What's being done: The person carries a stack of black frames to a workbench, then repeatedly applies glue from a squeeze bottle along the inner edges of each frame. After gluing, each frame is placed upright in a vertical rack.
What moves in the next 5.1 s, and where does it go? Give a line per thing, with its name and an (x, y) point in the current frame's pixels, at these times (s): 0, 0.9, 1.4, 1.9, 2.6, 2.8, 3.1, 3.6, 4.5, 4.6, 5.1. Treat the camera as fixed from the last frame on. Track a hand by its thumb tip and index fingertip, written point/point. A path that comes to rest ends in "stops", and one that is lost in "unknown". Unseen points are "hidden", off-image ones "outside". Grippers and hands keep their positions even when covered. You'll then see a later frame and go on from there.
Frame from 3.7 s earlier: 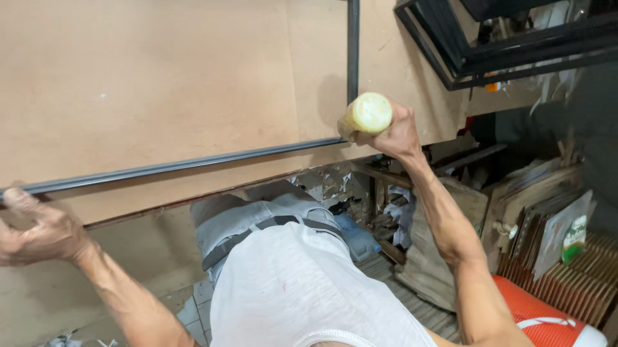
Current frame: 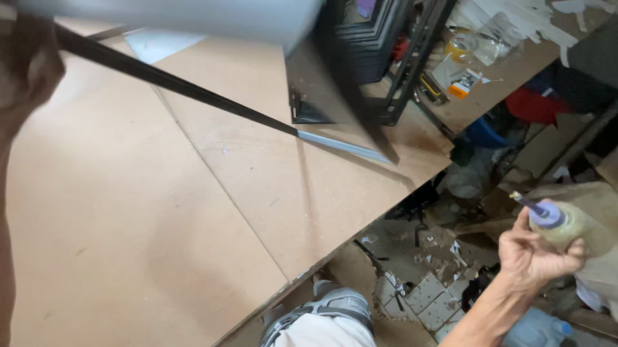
yellow glue squeeze bottle with purple nozzle: (568, 226) (185, 249) (186, 275) (174, 260) (118, 242) (155, 222) (242, 163) (286, 141) (302, 197) (268, 217) (136, 303)
black rectangular frame: hidden (199, 232) (195, 241) (193, 241) (204, 236) (209, 232) (232, 228) (229, 245) (222, 224) (218, 227) (201, 232)
right hand: (573, 241)/(558, 213) (196, 255)/(190, 245) (192, 281)/(187, 270) (174, 259)/(169, 245) (128, 250)/(108, 226) (161, 232)/(147, 209) (239, 175)/(239, 148) (283, 149)/(282, 124) (304, 212)/(299, 191) (273, 233)/(263, 212) (149, 321)/(140, 296)

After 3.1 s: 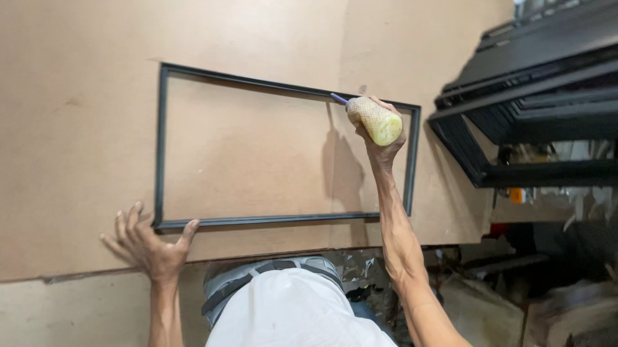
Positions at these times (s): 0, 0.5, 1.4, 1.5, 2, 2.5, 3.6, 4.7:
yellow glue squeeze bottle with purple nozzle: (373, 120) (415, 132) (389, 191) (352, 185) (177, 169) (415, 192) (452, 204) (452, 204)
black rectangular frame: (288, 152) (271, 159) (286, 144) (283, 151) (248, 170) (293, 149) (259, 149) (310, 138)
left hand: (198, 221)/(148, 210) (178, 221)/(124, 208) (194, 220)/(128, 204) (206, 221)/(136, 203) (214, 209)/(158, 204) (207, 214)/(147, 201) (190, 205)/(175, 188) (297, 206)/(303, 171)
right hand: (353, 123)/(379, 102) (400, 132)/(426, 115) (378, 203)/(386, 182) (343, 200)/(347, 175) (180, 195)/(180, 161) (418, 191)/(409, 183) (194, 189)/(183, 177) (415, 242)/(416, 227)

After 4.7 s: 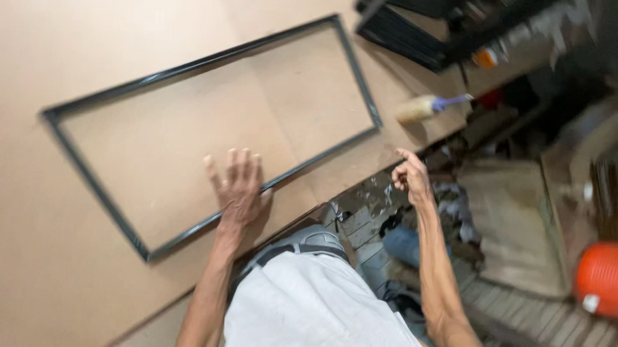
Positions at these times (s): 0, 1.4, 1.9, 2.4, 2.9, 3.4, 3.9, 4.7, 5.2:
yellow glue squeeze bottle with purple nozzle: (418, 110) (418, 110) (403, 113) (453, 189) (319, 121) (166, 178) (154, 198) (73, 79) (136, 96)
black rectangular frame: (220, 130) outside outside outside outside outside outside hidden hidden
black rectangular frame: hidden hidden hidden (228, 52) (223, 113) (202, 146) (197, 146) (209, 135) (217, 131)
right hand: (399, 164)/(395, 148) (409, 121)/(365, 118) (406, 115)/(383, 103) (453, 192)/(442, 170) (325, 131)/(313, 99) (185, 172)/(168, 158) (178, 195)/(156, 170) (104, 92)/(82, 49) (152, 106)/(136, 66)

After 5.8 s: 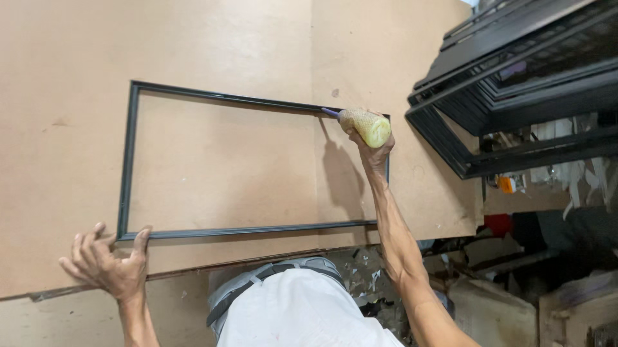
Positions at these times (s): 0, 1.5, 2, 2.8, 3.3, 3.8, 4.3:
yellow glue squeeze bottle with purple nozzle: (365, 126) (396, 257) (360, 217) (197, 184) (367, 229) (429, 222) (419, 220)
black rectangular frame: (259, 164) (249, 177) (256, 176) (272, 172) (280, 172) (237, 151) outside
left hand: (149, 230)/(117, 239) (139, 241)/(103, 248) (146, 234)/(97, 228) (180, 233)/(123, 221) (207, 238)/(194, 230) (165, 217)/(156, 207) (310, 96)/(309, 69)
right hand: (348, 130)/(367, 112) (383, 255)/(400, 234) (354, 234)/(356, 209) (193, 207)/(194, 174) (361, 237)/(364, 221) (426, 230)/(425, 203) (430, 230)/(419, 210)

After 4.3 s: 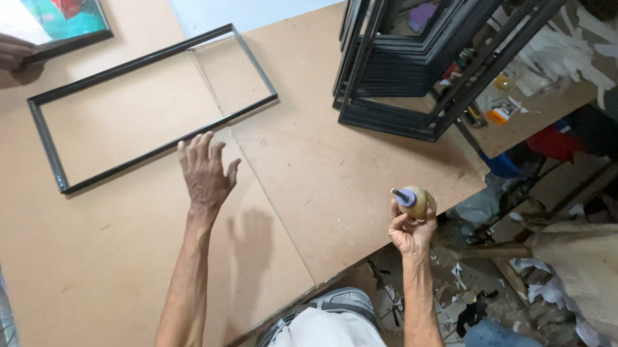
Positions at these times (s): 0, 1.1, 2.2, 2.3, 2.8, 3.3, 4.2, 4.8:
yellow glue squeeze bottle with purple nozzle: (414, 202) (482, 188) (420, 161) (390, 162) (226, 219) (179, 254) (147, 204) (141, 212)
black rectangular frame: hidden outside (121, 241) (171, 251) (207, 229) (188, 240) (195, 237) (197, 236)
left hand: (239, 161)/(221, 143) (377, 7)/outside (117, 298)/(144, 304) (167, 300)/(187, 302) (174, 312)/outside (180, 308)/(142, 338) (192, 314)/(154, 344) (191, 312)/(153, 344)
right hand: (429, 206)/(411, 192) (496, 201)/(477, 179) (426, 165)/(414, 155) (396, 170)/(385, 155) (228, 230)/(219, 221) (183, 264)/(176, 255) (146, 216)/(138, 195) (142, 225)/(123, 201)

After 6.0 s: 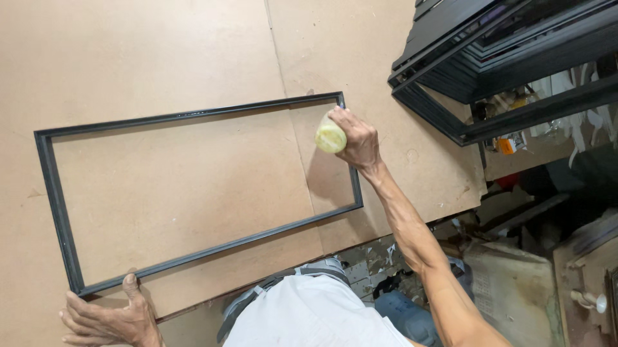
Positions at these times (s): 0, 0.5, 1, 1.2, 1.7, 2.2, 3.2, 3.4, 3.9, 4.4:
yellow glue squeeze bottle with purple nozzle: (331, 135) (360, 232) (311, 189) (205, 201) (110, 216) (342, 185) (441, 224) (450, 242) (472, 237) (466, 207)
black rectangular frame: (205, 188) (199, 186) (208, 176) (199, 181) (191, 185) (211, 172) outside stops
black rectangular frame: hidden hidden hidden hidden hidden hidden hidden (500, 47) (516, 48) outside
left hand: (134, 273)/(71, 295) (135, 274)/(75, 293) (137, 261)/(75, 282) (161, 260)/(78, 281) (173, 250)/(77, 286) (172, 256)/(81, 279) (410, 29)/(405, 5) (460, 1)/outside (457, 7)/(450, 4) (182, 109)/(189, 118)
right hand: (327, 136)/(333, 115) (355, 236)/(356, 209) (306, 208)/(302, 180) (210, 220)/(193, 193) (120, 239)/(105, 210) (338, 199)/(336, 177) (446, 228)/(444, 214) (453, 248)/(455, 233) (474, 245)/(474, 229) (467, 215)/(463, 198)

